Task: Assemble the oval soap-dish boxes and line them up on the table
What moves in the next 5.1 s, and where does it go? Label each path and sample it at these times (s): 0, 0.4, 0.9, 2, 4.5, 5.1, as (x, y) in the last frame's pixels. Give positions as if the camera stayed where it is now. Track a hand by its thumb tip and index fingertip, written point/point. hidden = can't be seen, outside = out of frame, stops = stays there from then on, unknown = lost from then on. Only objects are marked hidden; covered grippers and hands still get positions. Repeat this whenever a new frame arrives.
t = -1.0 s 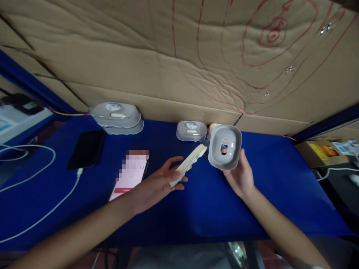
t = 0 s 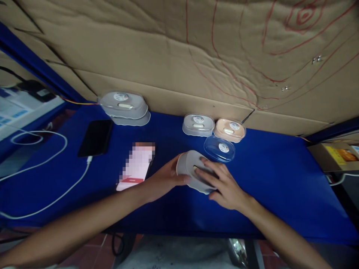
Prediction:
grey oval soap-dish body: (196, 173) (193, 169) (193, 172) (189, 185) (198, 176) (233, 164)
clear oval lid with sticker: (219, 149) (216, 147) (199, 166) (200, 184) (201, 166) (234, 161)
cream oval soap-dish tray: (196, 170) (196, 170) (196, 170) (195, 181) hidden (232, 164)
left hand: (191, 178)/(194, 156) (181, 153)/(194, 158) (189, 181)/(190, 153) (192, 214)/(198, 163) (186, 164)/(189, 157) (189, 168)/(192, 149)
right hand: (207, 199)/(198, 168) (219, 157)/(219, 144) (205, 190)/(206, 162) (203, 204)/(203, 179) unknown

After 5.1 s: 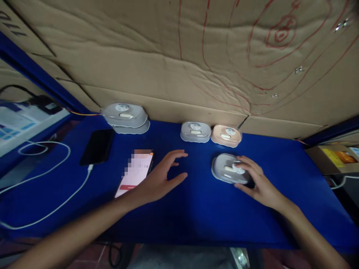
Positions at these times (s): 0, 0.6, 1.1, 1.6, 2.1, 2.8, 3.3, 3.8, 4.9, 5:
grey oval soap-dish body: (230, 170) (243, 139) (230, 138) stops
clear oval lid with sticker: (231, 166) (245, 135) (232, 135) stops
cream oval soap-dish tray: (229, 170) (244, 140) (238, 139) (229, 138) stops
grey oval soap-dish body: (195, 133) (189, 147) (202, 182) (199, 195) (198, 179) (212, 158) (234, 147) (195, 176) stops
clear oval lid with sticker: (196, 129) (189, 143) (202, 177) (213, 156) (213, 153) (213, 153) (213, 153) (213, 153) (195, 167) (196, 170)
cream oval soap-dish tray: (195, 132) (189, 147) (194, 168) (199, 194) (197, 176) (201, 193) (185, 163) (194, 175) stops
left hand: (186, 174)/(189, 156) (181, 165)/(185, 152) (190, 191)/(203, 174) (185, 210)/(199, 179) (190, 195)/(191, 163) (192, 217)/(201, 198) (174, 157)/(195, 171) (193, 194)/(184, 156) (182, 164)/(191, 160) (183, 166)/(192, 163)
right hand: (238, 182)/(236, 166) (246, 149)/(247, 136) (219, 163)/(222, 141) (216, 167)/(213, 154) (202, 195)/(197, 182) (214, 172)/(209, 162) (248, 150)/(232, 145) (203, 194)/(196, 183) (206, 185)/(204, 165) (203, 190)/(201, 169)

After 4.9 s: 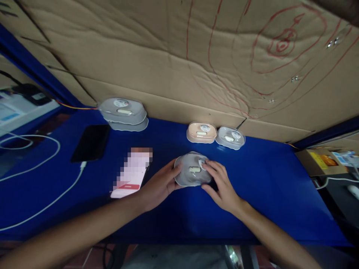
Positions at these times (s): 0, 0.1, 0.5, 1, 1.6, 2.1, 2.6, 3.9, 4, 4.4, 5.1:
grey oval soap-dish body: (192, 171) (194, 173) (194, 175) (198, 182) (198, 180) (208, 178) (240, 149) (251, 144) (250, 145) (234, 140) (228, 139)
clear oval lid with sticker: (196, 166) (196, 169) (197, 172) (200, 178) (201, 175) (211, 186) (242, 147) (252, 141) (251, 142) (235, 136) (228, 135)
cream oval soap-dish tray: (195, 170) (196, 172) (195, 174) (198, 183) (198, 180) (210, 178) (239, 149) (250, 144) (249, 144) (233, 139) (227, 139)
peach oval soap-dish body: (201, 134) (201, 134) (201, 134) (201, 134) (201, 134) (201, 134) (201, 134) (199, 133) (197, 135) (201, 183) (200, 187)
clear oval lid with sticker: (202, 130) (202, 130) (202, 130) (202, 130) (202, 130) (202, 130) (202, 130) (200, 129) (197, 131) (203, 179) (214, 161)
cream oval soap-dish tray: (201, 134) (201, 134) (201, 134) (201, 134) (201, 134) (201, 134) (201, 134) (198, 132) (196, 134) (197, 150) (200, 186)
left hand: (183, 163)/(191, 159) (184, 165)/(192, 162) (184, 163)/(194, 164) (185, 164)/(195, 171) (184, 161)/(194, 170) (182, 158)/(188, 158) (188, 165)/(190, 167) (193, 145)/(197, 129) (192, 144)/(196, 132) (191, 192)/(200, 180) (193, 204)/(195, 163)
right hand: (205, 184)/(204, 164) (201, 189)/(202, 168) (201, 196)/(199, 175) (201, 216)/(202, 169) (201, 208)/(202, 169) (215, 200)/(217, 197) (237, 169)/(247, 147) (256, 151)/(258, 141) (252, 151)/(258, 141) (243, 148)/(246, 137) (210, 174)/(211, 155)

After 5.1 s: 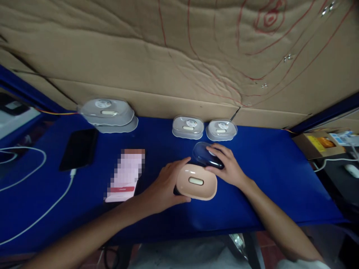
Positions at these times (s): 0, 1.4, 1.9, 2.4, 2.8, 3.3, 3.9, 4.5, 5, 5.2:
peach oval soap-dish body: (196, 182) (224, 143) (193, 166) (189, 165) (186, 174) (187, 172) (190, 178) (187, 175) (201, 165) (229, 159)
clear oval lid with sticker: (208, 155) (205, 149) (205, 149) (205, 149) (200, 157) (198, 156) (206, 152) (194, 169) (202, 162) (230, 156)
cream oval soap-dish tray: (196, 181) (186, 182) (186, 167) (192, 164) (188, 172) hidden hidden (190, 173) (201, 164) (228, 159)
left hand: (190, 199)/(189, 158) (180, 169)/(185, 163) (179, 167)/(181, 150) (187, 179)/(180, 146) (178, 166)/(183, 154) (181, 162)/(184, 156) (185, 179)/(187, 158) (180, 181)/(184, 154) (185, 173)/(177, 145) (186, 168)/(185, 145)
right hand: (206, 168)/(206, 148) (238, 141)/(224, 139) (201, 187)/(198, 174) (197, 188)/(190, 167) (203, 182)/(199, 157) (203, 168)/(203, 153) (208, 169)/(209, 149) (202, 197)/(201, 164) (209, 184)/(206, 160) (236, 174)/(232, 157)

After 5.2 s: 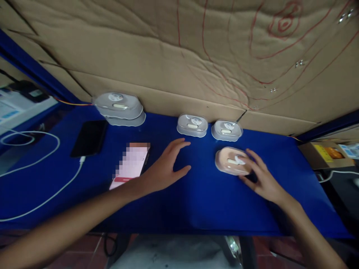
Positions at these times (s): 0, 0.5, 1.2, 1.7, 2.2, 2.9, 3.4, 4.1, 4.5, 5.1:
grey oval soap-dish body: (192, 127) (193, 141) (197, 172) (194, 171) (220, 146) (194, 169) (191, 169) (218, 174) (231, 180) (232, 183)
clear oval lid with sticker: (193, 123) (193, 138) (205, 160) (214, 149) (214, 149) (214, 149) (214, 149) (214, 149) (218, 149) (232, 177)
cream oval soap-dish tray: (192, 126) (193, 141) (197, 170) (196, 170) (189, 183) (179, 174) (193, 169) (218, 173) (230, 178) (229, 180)
peach oval soap-dish body: (233, 162) (258, 141) (224, 131) stops
clear oval lid with sticker: (234, 159) (260, 138) (225, 128) stops
cream oval soap-dish tray: (232, 161) (258, 141) (223, 132) stops
left hand: (190, 166)/(190, 144) (185, 151)/(191, 138) (190, 185)/(191, 151) (193, 186)/(192, 156) (185, 206)/(197, 164) (193, 194)/(183, 147) (193, 194)/(188, 148) (189, 171)/(191, 153) (211, 160)/(217, 143) (223, 197)/(229, 164)
right hand: (239, 177)/(236, 160) (266, 149)/(267, 136) (209, 175)/(205, 155) (204, 188)/(199, 165) (229, 156)/(220, 151) (204, 188)/(197, 172) (198, 192)/(189, 175) (228, 191)/(217, 178) (238, 196)/(230, 183) (237, 194)/(236, 173)

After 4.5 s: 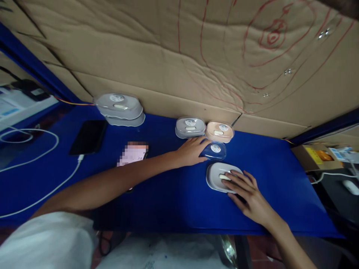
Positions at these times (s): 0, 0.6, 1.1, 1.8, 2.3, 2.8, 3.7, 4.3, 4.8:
grey oval soap-dish body: (224, 178) (225, 179) (227, 180) (250, 142) (212, 131) stops
clear oval lid with sticker: (213, 149) (226, 175) (227, 177) (251, 139) (214, 128) stops
cream oval soap-dish tray: (224, 177) (223, 178) (224, 179) (250, 142) (217, 132) stops
grey oval soap-dish body: (190, 129) (190, 129) (190, 129) (191, 135) (202, 170) (200, 176) (193, 167) (226, 147) (191, 167)
clear oval lid with sticker: (191, 125) (191, 125) (191, 125) (191, 132) (201, 166) (213, 149) stops
cream oval soap-dish tray: (190, 129) (190, 129) (190, 129) (191, 135) (194, 153) (199, 175) (194, 167) (191, 148) (194, 166)
left hand: (206, 160)/(212, 144) (217, 195)/(223, 164) (213, 193)/(223, 166) (181, 144)/(189, 133) (191, 182)/(199, 156) (191, 192)/(197, 158) (193, 185)/(188, 148) (175, 143)/(190, 154) (193, 184)/(189, 147)
right hand: (231, 194)/(224, 182) (231, 193)/(230, 172) (233, 196)/(234, 178) (255, 150)/(258, 139) (208, 178)/(204, 153) (216, 160)/(214, 145) (202, 182)/(196, 173) (239, 147)/(226, 146) (200, 187)/(196, 172)

